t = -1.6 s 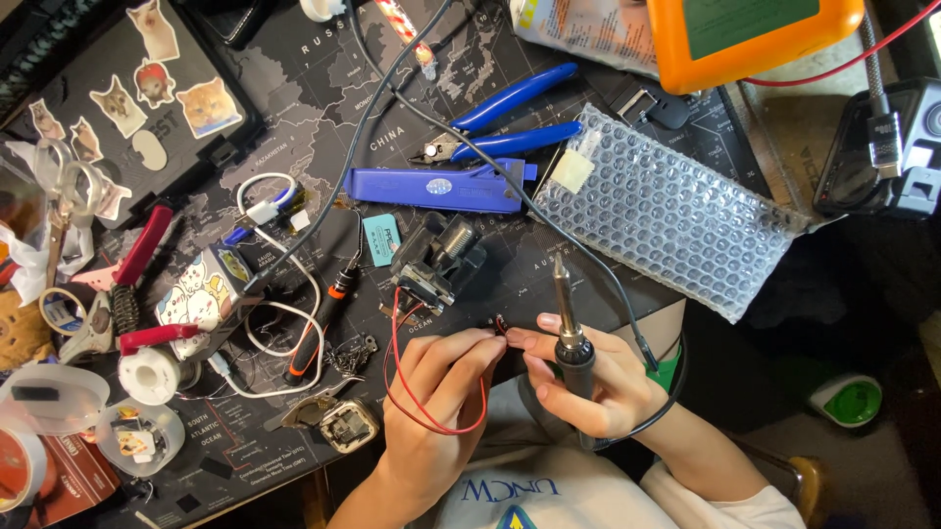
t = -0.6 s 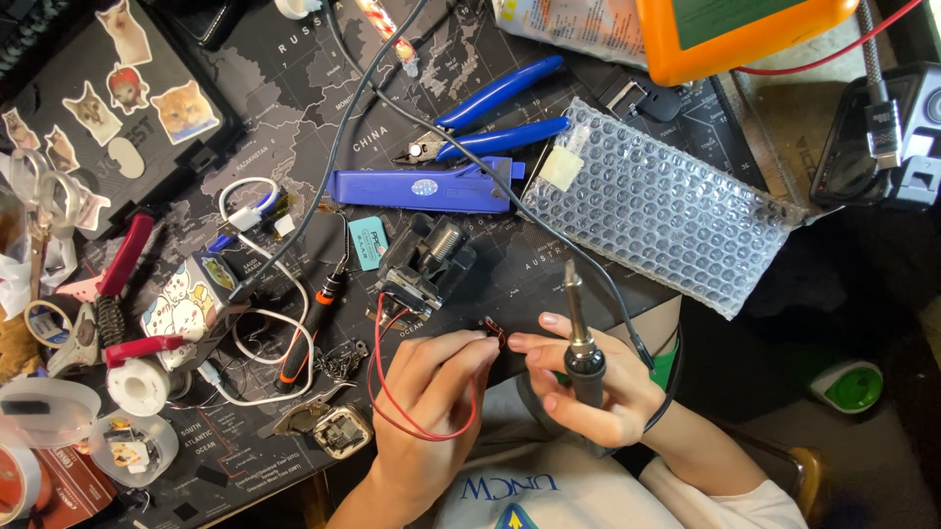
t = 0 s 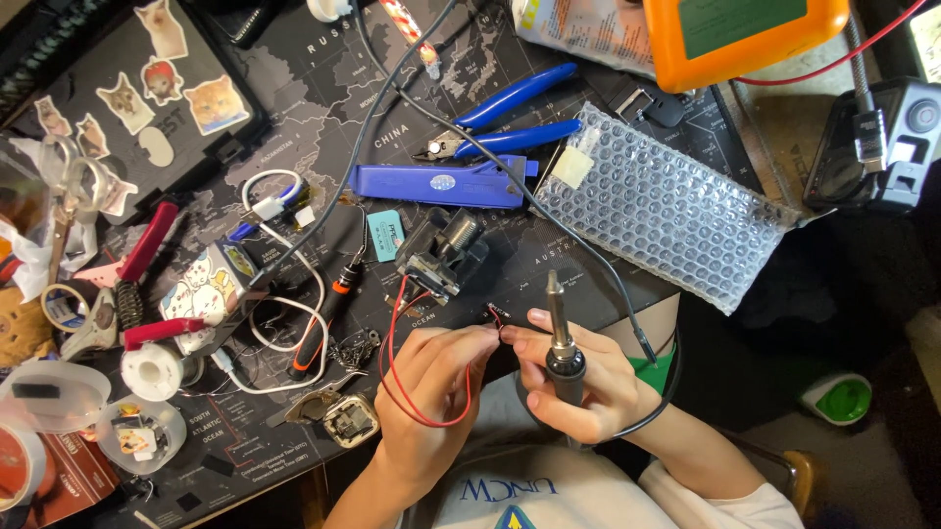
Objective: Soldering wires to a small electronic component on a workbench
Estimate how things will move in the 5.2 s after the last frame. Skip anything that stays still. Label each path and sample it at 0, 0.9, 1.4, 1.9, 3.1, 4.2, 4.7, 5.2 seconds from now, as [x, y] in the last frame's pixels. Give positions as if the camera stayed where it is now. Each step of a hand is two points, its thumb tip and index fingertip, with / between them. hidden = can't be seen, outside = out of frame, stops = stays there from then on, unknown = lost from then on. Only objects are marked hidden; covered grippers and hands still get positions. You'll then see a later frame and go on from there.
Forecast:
black soldering iron: [566, 364] [569, 385] [615, 363] [579, 342] [637, 326] [568, 297] [570, 304] [593, 294]
red and black wires with small component: [426, 423] [439, 415] [440, 415] [421, 422] [438, 413] [440, 416] [445, 416] [451, 414]
left hand: [479, 346]/[493, 339] [486, 344]/[503, 333] [491, 346]/[502, 339] [489, 355]/[498, 344] [487, 333]/[497, 314] [472, 337]/[496, 316] [480, 337]/[503, 313] [505, 328]/[511, 309]
right hand: [536, 387]/[524, 348] [528, 371]/[533, 422] [547, 358]/[562, 389] [540, 345]/[547, 378] [569, 347]/[596, 372] [550, 323]/[551, 342] [546, 325]/[551, 346] [546, 324]/[561, 339]

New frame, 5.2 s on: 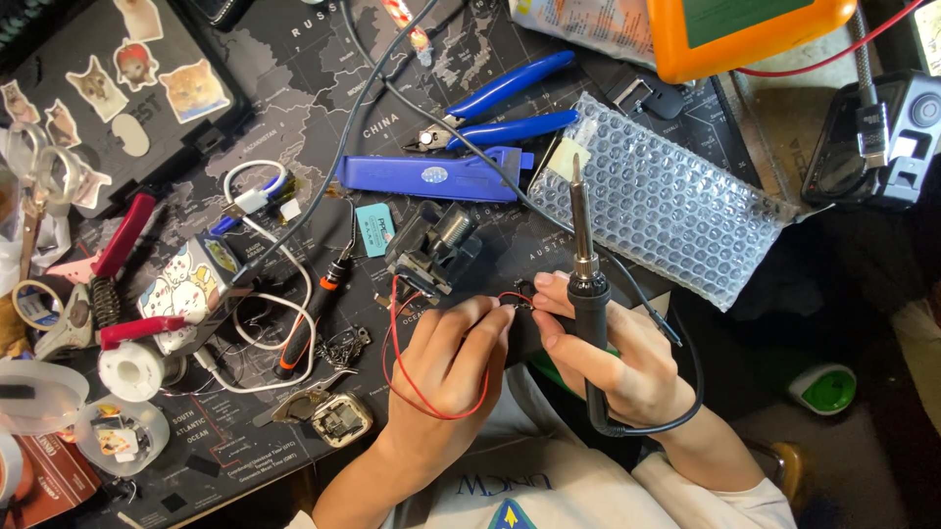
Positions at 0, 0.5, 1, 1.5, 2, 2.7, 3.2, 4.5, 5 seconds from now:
black soldering iron: [588, 292] [594, 294] [604, 319] [585, 295] [594, 292] [618, 287] [633, 339] [659, 398] [659, 386]
red and black wires with small component: [443, 416] [450, 414] [439, 413] [426, 414] [435, 413] [433, 408] [428, 420] [392, 386] [397, 391]
left hand: [498, 327]/[505, 307] [495, 333]/[503, 304] [482, 330]/[503, 305] [486, 329]/[502, 310] [476, 332]/[500, 307] [482, 324]/[500, 308] [483, 357]/[504, 346] [489, 357]/[512, 355] [506, 362]/[508, 357]
right hand: [539, 323]/[556, 340] [544, 322]/[562, 340] [558, 341]/[576, 365] [543, 326]/[555, 336] [536, 325]/[560, 339] [542, 324]/[585, 339] [546, 367]/[598, 402] [529, 391]/[607, 442] [533, 375]/[607, 432]

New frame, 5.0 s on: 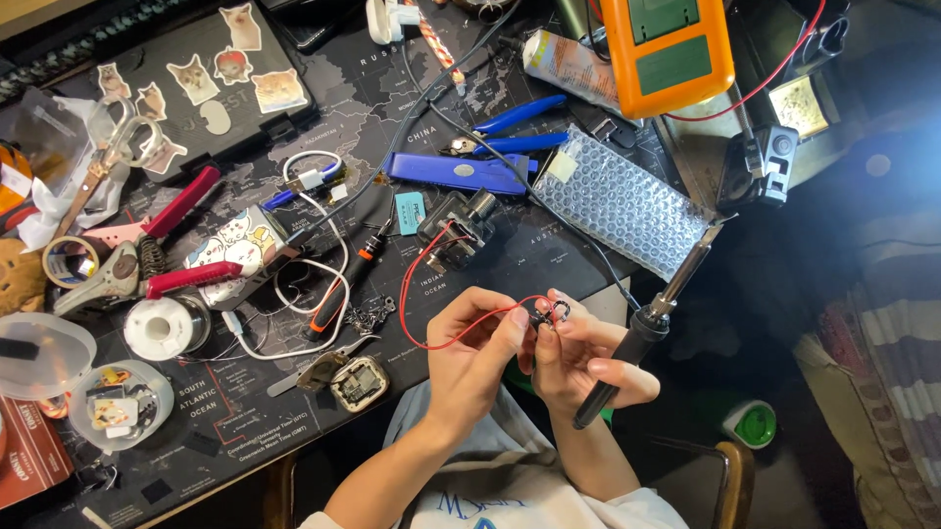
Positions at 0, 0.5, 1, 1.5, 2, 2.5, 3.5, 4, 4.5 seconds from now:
black soldering iron: [647, 326] [645, 329] [647, 324] [677, 300] [509, 358] [473, 365] [489, 386] [515, 392] [570, 393]
red and black wires with small component: [428, 347] [428, 343] [432, 350] [449, 349] [416, 329] [435, 343] [447, 339] stops
opened smartwatch body: [359, 384] [359, 384] [359, 384] [359, 384] [366, 377] [373, 370] [380, 360] [385, 371] [386, 378]
left hand: [525, 315]/[525, 316] [530, 312]/[525, 311] [531, 316]/[527, 323] [537, 314]/[541, 307] [405, 366]/[408, 365] [357, 378]/[365, 380] [361, 386]/[378, 376] [374, 375]/[378, 366] [379, 368]/[382, 367]
right hand: [545, 331]/[609, 369] [539, 331]/[605, 369] [544, 332]/[608, 364] [590, 321]/[644, 343] [439, 391]/[483, 409] [401, 382]/[443, 409] [435, 402]/[456, 424] [454, 402]/[483, 423] [557, 462]/[533, 425]

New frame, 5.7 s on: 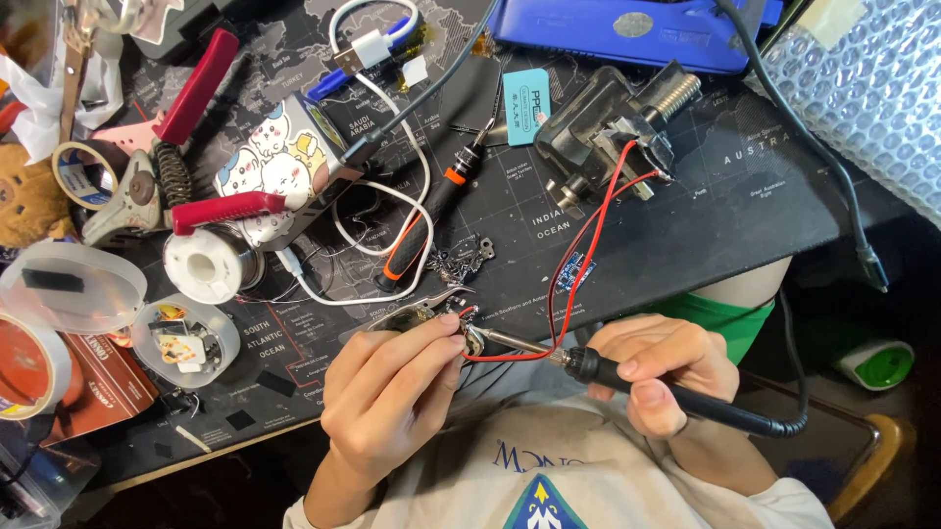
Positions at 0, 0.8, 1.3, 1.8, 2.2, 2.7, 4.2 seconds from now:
black soldering iron: [625, 378] [622, 378] [624, 381] [624, 383] [624, 388] [622, 389] [805, 416]
red and black wires with small component: [568, 312] [564, 306] [563, 308] [558, 310] [555, 307] [554, 304] [540, 307]
right hand: [643, 379]/[636, 369] [638, 381]/[630, 366] [638, 382]/[626, 367] [635, 388]/[626, 375] [626, 399]/[623, 380] [624, 399]/[622, 381] [896, 431]/[862, 418]

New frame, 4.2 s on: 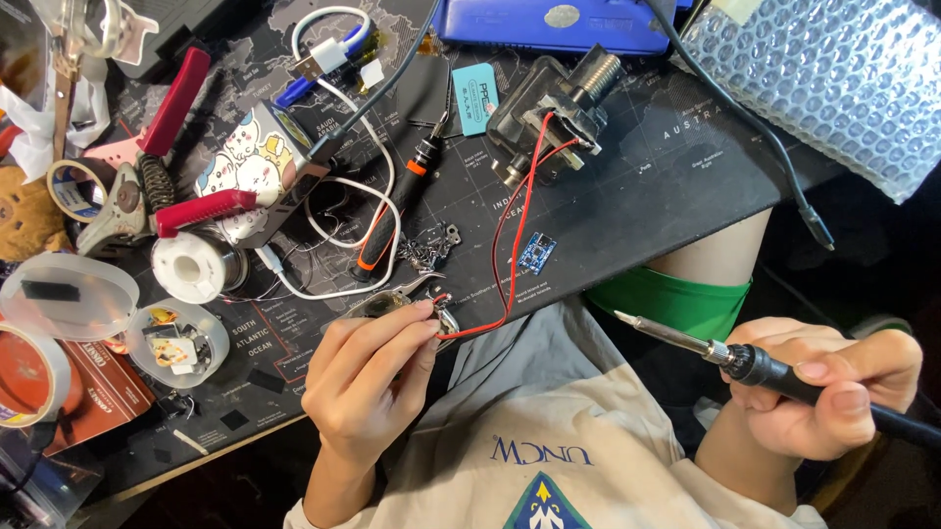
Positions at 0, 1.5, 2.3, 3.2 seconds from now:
black soldering iron: [772, 373] [677, 357] [604, 353] [620, 343]
red and black wires with small component: [510, 287] [472, 347] [499, 342] [560, 315]
opened smartwatch body: [441, 316] [403, 318] [403, 312] [393, 307]
left hand: [426, 325]/[433, 324] [437, 330]/[436, 323] [431, 336]/[432, 324] [419, 343]/[425, 331]
right hand: [853, 378]/[825, 371] [705, 346]/[702, 364] [643, 343]/[663, 356] [654, 347]/[657, 332]

